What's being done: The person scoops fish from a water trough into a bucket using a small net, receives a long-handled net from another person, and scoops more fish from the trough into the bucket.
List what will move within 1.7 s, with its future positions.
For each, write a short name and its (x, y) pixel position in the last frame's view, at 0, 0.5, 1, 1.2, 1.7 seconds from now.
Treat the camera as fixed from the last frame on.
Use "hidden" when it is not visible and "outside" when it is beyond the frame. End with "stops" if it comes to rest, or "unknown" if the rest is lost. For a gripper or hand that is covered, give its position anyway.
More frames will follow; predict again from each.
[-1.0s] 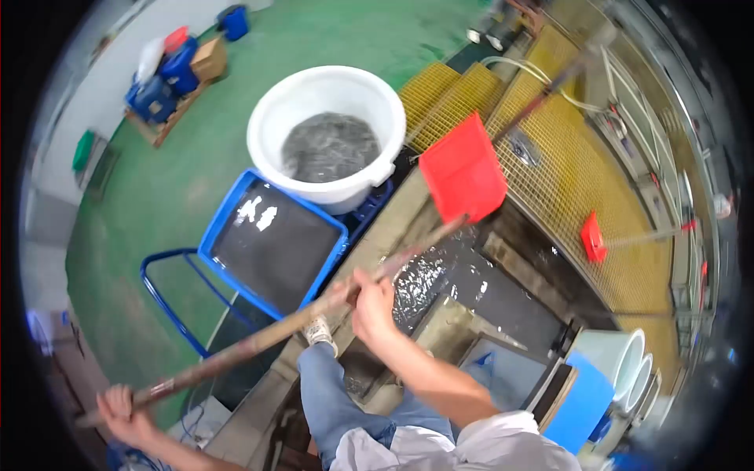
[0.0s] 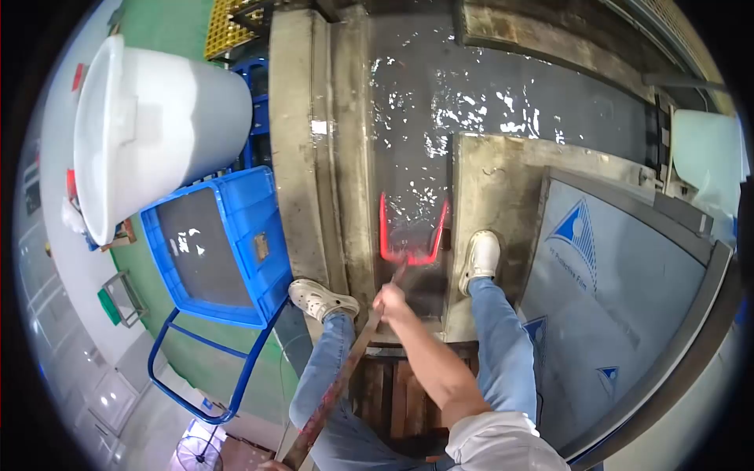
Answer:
red scoop with long wooden handle: (369, 330) (245, 399) hidden hidden hidden

